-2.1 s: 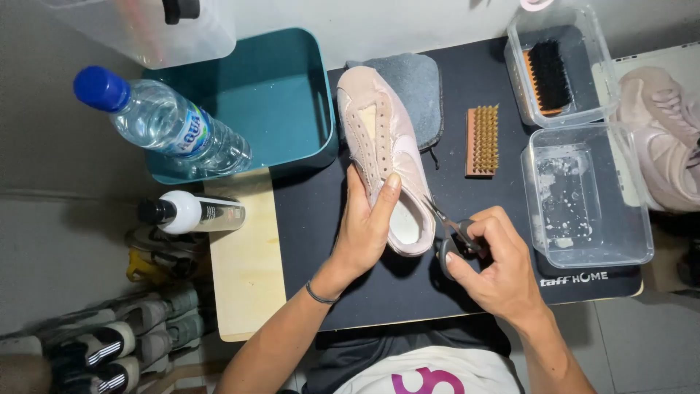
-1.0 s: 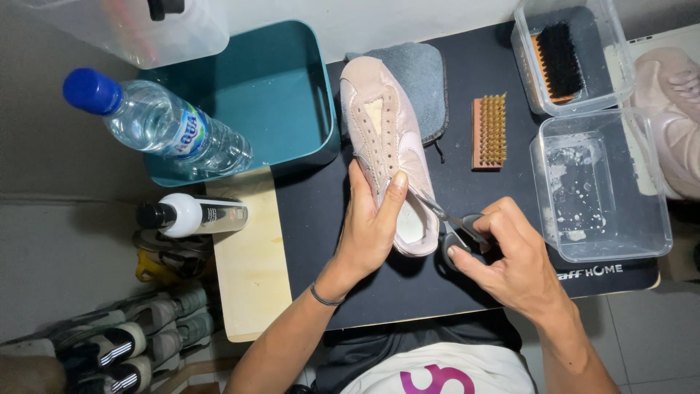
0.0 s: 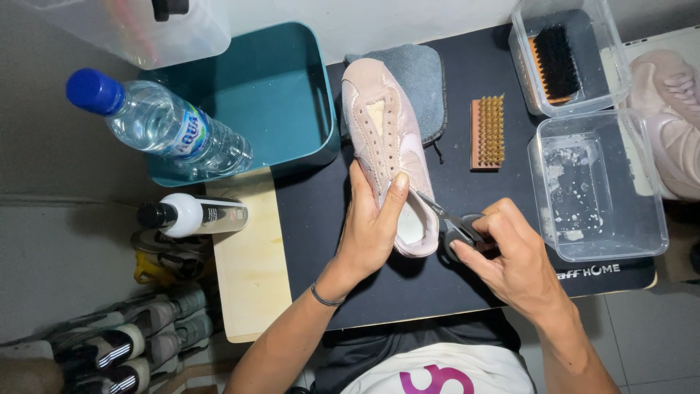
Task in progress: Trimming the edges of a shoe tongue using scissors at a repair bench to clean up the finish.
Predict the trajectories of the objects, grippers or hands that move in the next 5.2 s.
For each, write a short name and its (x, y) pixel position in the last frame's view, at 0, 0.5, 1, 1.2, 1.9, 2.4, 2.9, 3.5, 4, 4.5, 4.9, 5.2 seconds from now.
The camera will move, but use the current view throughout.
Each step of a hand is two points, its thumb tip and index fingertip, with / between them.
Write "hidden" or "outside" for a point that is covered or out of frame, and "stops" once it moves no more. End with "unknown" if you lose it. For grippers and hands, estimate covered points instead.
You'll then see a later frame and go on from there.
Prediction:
black-handled scissors: (450, 220) (454, 221) (449, 215) (449, 215) (449, 215) (451, 216) (450, 214) (450, 214) (450, 212) (449, 210) (450, 211) (461, 207)

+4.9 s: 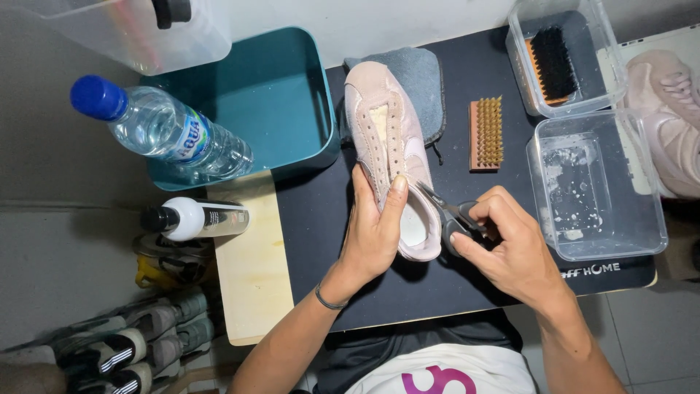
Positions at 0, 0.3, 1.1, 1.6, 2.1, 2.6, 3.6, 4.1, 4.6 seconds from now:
black-handled scissors: (450, 211) (461, 208) (483, 201) (471, 202) (464, 206) (458, 213) stops
left hand: (406, 178)/(377, 149) (398, 176)/(378, 147) (401, 167)/(405, 145) (387, 164)/(400, 143) (388, 166)/(398, 146) (393, 165)/(400, 144) (418, 190)/(405, 149) (419, 194)/(402, 148) (419, 197)/(398, 148)
right hand: (453, 232)/(475, 226) (463, 233)/(480, 231) (479, 219)/(486, 223) (468, 227)/(481, 227) (453, 232)/(474, 226) (445, 237)/(467, 234) stops

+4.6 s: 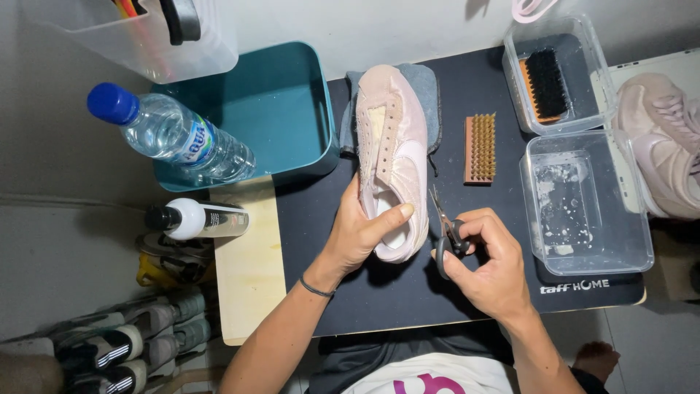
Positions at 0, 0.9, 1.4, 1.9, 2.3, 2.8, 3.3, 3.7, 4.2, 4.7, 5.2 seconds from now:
left hand: (409, 208)/(393, 160) (409, 209)/(392, 159) (406, 203)/(389, 159) (402, 200)/(388, 156) (397, 193)/(387, 153) (400, 197)/(387, 151) (397, 195)/(384, 148) (398, 195)/(385, 149) (400, 197)/(389, 150) stops

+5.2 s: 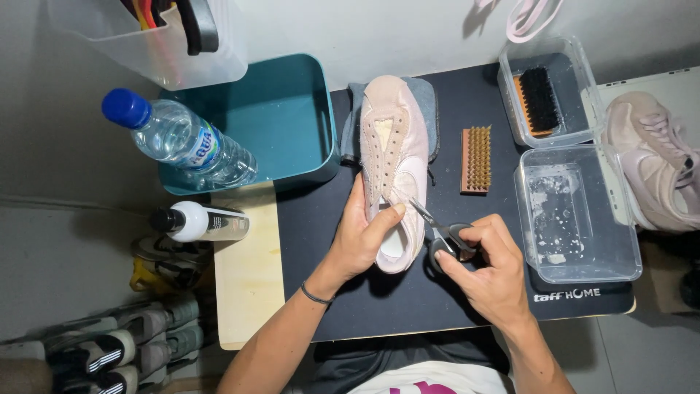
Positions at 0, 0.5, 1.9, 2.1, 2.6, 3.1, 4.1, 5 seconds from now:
black-handled scissors: (440, 230) (441, 230) (450, 227) (445, 229) (445, 230) (458, 224) (443, 248) (439, 244)
left hand: (401, 204)/(391, 158) (400, 205)/(392, 158) (394, 198)/(387, 159) (394, 199)/(386, 157) (397, 201)/(387, 157) (391, 200)/(389, 161) (386, 198)/(382, 159) (390, 199)/(376, 154)
right hand: (441, 253)/(457, 239) (444, 251)/(458, 242) (447, 255)/(463, 242) (443, 256)/(463, 253) (445, 257)/(453, 243) (452, 249)/(461, 248) (445, 280)/(465, 268) (437, 274)/(458, 264)

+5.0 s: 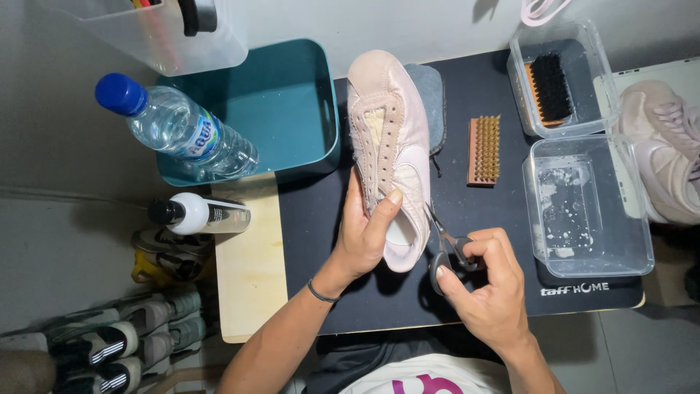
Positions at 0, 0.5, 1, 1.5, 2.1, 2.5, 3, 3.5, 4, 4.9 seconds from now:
pink sneaker without laces: (390, 159) (392, 160) (395, 160) (396, 161) (394, 161) (404, 165) (408, 168) stops
black-handled scissors: (445, 238) (441, 235) (441, 232) (443, 233) (447, 234) (449, 231) (450, 228) (448, 224) (450, 224) (447, 230)
left hand: (396, 191)/(382, 144) (399, 195)/(384, 147) (400, 195)/(385, 147) (401, 196)/(387, 150) (398, 194)/(386, 149) (412, 209)/(396, 150) (415, 210)/(402, 153) (418, 211)/(404, 155) (418, 211)/(404, 154) (404, 197)/(402, 151)
right hand: (443, 268)/(465, 258) (438, 263)/(460, 253) (438, 259)/(463, 251) (441, 257)/(463, 253) (444, 263)/(466, 250) (454, 260)/(471, 242) (455, 254)/(472, 236) (450, 247)/(468, 236) (455, 242)/(470, 234) (449, 253)/(467, 239)

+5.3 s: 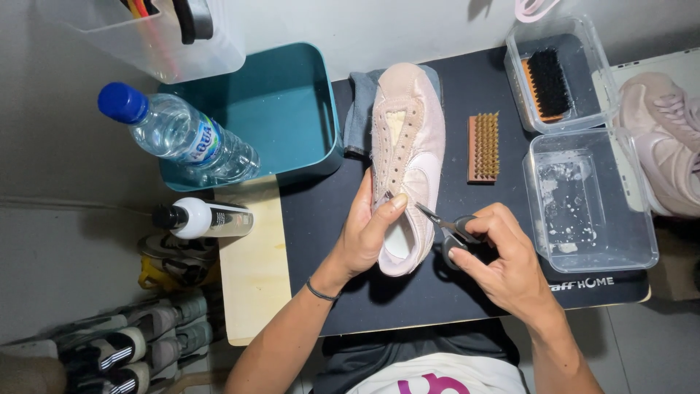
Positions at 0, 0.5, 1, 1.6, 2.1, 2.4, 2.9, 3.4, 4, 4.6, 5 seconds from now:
pink sneaker without laces: (407, 166) (407, 166) (408, 166) (407, 165) (405, 163) (401, 165) (396, 167) (400, 173) (406, 192) (401, 195) (399, 193)
black-handled scissors: (448, 228) (449, 227) (452, 217) (460, 208) (479, 221) (461, 250) (472, 294) (464, 269) (467, 214) (457, 230) (457, 252)
left hand: (401, 196)/(401, 153) (399, 194)/(400, 153) (401, 195)/(401, 152) (401, 194)/(400, 152) (401, 183)/(403, 151) (398, 177)/(404, 150) (385, 175)/(402, 154) (380, 173)/(408, 151) (382, 179)/(422, 177) (370, 174)/(416, 170) (368, 172)/(416, 172)
right hand: (451, 247)/(466, 237) (453, 245)/(467, 237) (451, 242)/(470, 228) (461, 226)/(476, 221) (456, 255)/(443, 232) (434, 284)/(422, 252) (452, 317)/(435, 302) (441, 291)/(429, 267) (443, 248)/(424, 216) (441, 265)/(412, 239) (437, 291)/(409, 257)

